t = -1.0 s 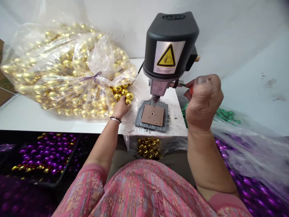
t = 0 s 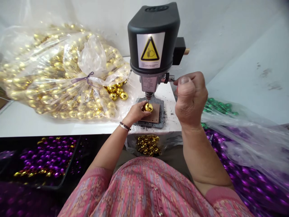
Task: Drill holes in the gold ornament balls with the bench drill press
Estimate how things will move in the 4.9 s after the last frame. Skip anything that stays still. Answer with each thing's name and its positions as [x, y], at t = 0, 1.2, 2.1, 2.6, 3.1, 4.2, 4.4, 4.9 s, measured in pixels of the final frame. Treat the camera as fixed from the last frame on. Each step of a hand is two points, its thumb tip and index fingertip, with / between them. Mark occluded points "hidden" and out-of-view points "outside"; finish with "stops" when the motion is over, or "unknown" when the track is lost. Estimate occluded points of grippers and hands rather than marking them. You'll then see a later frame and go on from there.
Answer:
drill press lever with red knob: [177, 84] [176, 84] [171, 94] [176, 89] [179, 83] [178, 86] [178, 86] [175, 90]
gold ornament ball: [148, 108] [149, 108] [147, 109] [144, 109] [141, 149] hidden hidden hidden
gold ornament ball: hidden hidden [120, 97] [120, 97] [120, 96] [143, 107] [146, 107] [149, 108]
left hand: [149, 113]/[148, 102] [150, 112]/[148, 102] [151, 114]/[149, 103] [151, 114]/[150, 105] [130, 100]/[130, 97] [146, 109]/[145, 106] [148, 111]/[147, 105] [150, 113]/[149, 103]
right hand: [187, 76]/[176, 86] [183, 79]/[174, 87] [173, 102]/[167, 99] [183, 85]/[173, 91] [190, 69]/[177, 83] [188, 76]/[175, 87] [189, 77]/[175, 87] [180, 85]/[172, 93]

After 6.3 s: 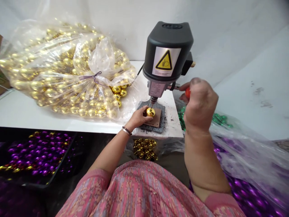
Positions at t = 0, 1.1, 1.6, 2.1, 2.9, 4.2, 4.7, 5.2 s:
drill press lever with red knob: [186, 92] [185, 92] [185, 93] [185, 94] [177, 101] [188, 88] [186, 91] [186, 93]
gold ornament ball: hidden [128, 103] [143, 110] [149, 111] [151, 112] [146, 138] hidden hidden
left hand: [152, 118]/[151, 110] [130, 104]/[129, 97] [145, 113]/[145, 108] [151, 115]/[151, 110] [153, 117]/[152, 108] [138, 113]/[137, 105] [73, 105]/[81, 101] [106, 104]/[114, 108]
right hand: [193, 83]/[178, 95] [199, 81]/[181, 93] [197, 83]/[180, 94] [196, 85]/[179, 95] [179, 106]/[171, 106] [205, 74]/[183, 86] [199, 80]/[181, 91] [197, 84]/[181, 94]

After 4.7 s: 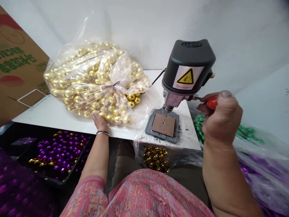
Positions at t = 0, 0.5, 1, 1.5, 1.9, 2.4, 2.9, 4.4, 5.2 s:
drill press lever with red knob: [208, 102] [207, 104] [205, 107] [204, 108] [204, 108] [204, 109] [204, 109] [213, 80] [195, 106]
gold ornament ball: hidden [132, 116] [132, 116] [132, 116] [132, 118] [145, 118] [156, 118] [165, 119] [165, 119]
left hand: [95, 110]/[101, 106] [122, 110]/[129, 114] [135, 116]/[129, 108] [131, 117]/[130, 109] [134, 122]/[131, 118] [143, 117]/[145, 117] [156, 119]/[154, 112] [168, 124]/[165, 113] [168, 125]/[167, 115]
right hand: [223, 92]/[201, 101] [221, 96]/[201, 104] [218, 101]/[198, 107] [217, 104]/[198, 108] [216, 104]/[198, 109] [216, 105]/[197, 109] [216, 106]/[197, 110] [223, 58]/[208, 71] [197, 112]/[188, 104]

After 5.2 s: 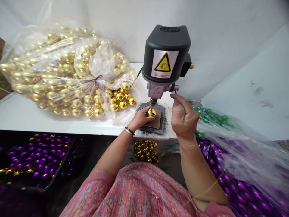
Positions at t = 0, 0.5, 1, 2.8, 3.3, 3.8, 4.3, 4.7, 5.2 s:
drill press lever with red knob: [176, 97] [176, 98] [185, 88] [186, 87] [188, 82] [190, 76] [177, 98] [175, 101] [185, 86]
gold ornament ball: [132, 102] [132, 102] [132, 102] [146, 113] [148, 111] [152, 113] [151, 114] [152, 113] [149, 116]
left hand: [154, 118]/[154, 108] [154, 118]/[153, 109] [153, 123]/[152, 112] [148, 113]/[148, 111] [151, 114]/[149, 110] [153, 118]/[151, 108] [153, 118]/[151, 109] [153, 118]/[152, 110] [151, 122]/[150, 112]
right hand: [177, 103]/[170, 95] [174, 107]/[168, 101] [195, 70]/[179, 83] [201, 67]/[182, 86] unknown

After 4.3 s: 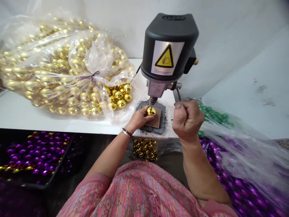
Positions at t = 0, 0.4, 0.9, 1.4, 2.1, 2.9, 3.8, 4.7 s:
drill press lever with red knob: [179, 96] [176, 100] [188, 84] [188, 85] [188, 87] [190, 86] [182, 92] [174, 103]
gold ornament ball: [151, 112] [151, 112] [149, 115] [147, 143] hidden hidden hidden hidden
gold ornament ball: [121, 104] [121, 104] [121, 104] [121, 104] [129, 104] [146, 111] [151, 112] [151, 112]
left hand: [152, 117]/[151, 107] [152, 117]/[151, 109] [150, 121]/[149, 111] [138, 117]/[139, 109] [134, 110]/[128, 100] [147, 116]/[146, 107] [152, 118]/[152, 111] [152, 118]/[151, 110]
right hand: [178, 105]/[174, 108] [173, 112]/[169, 111] [210, 60]/[191, 83] [210, 65]/[190, 84] [208, 70]/[189, 88] [210, 68]/[191, 89] [186, 92]/[183, 102] [175, 113]/[170, 109]

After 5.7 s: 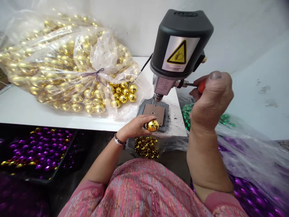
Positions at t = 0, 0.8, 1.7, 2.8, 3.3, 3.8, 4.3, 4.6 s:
drill press lever with red knob: [197, 86] [197, 87] [198, 89] [203, 74] [196, 86] [186, 92] [182, 99] [192, 91]
gold ornament ball: [132, 98] [134, 96] [148, 110] [154, 108] [156, 109] stops
left hand: [151, 133]/[158, 119] [135, 100]/[132, 92] [151, 116]/[149, 104] [155, 111]/[154, 105] [157, 115]/[156, 105] stops
right hand: [220, 72]/[201, 87] [216, 76]/[197, 88] [213, 79]/[196, 89] [217, 44]/[207, 71] [202, 83]/[193, 92] [188, 95]/[182, 109] [180, 106]/[174, 111] [202, 83]/[186, 95]

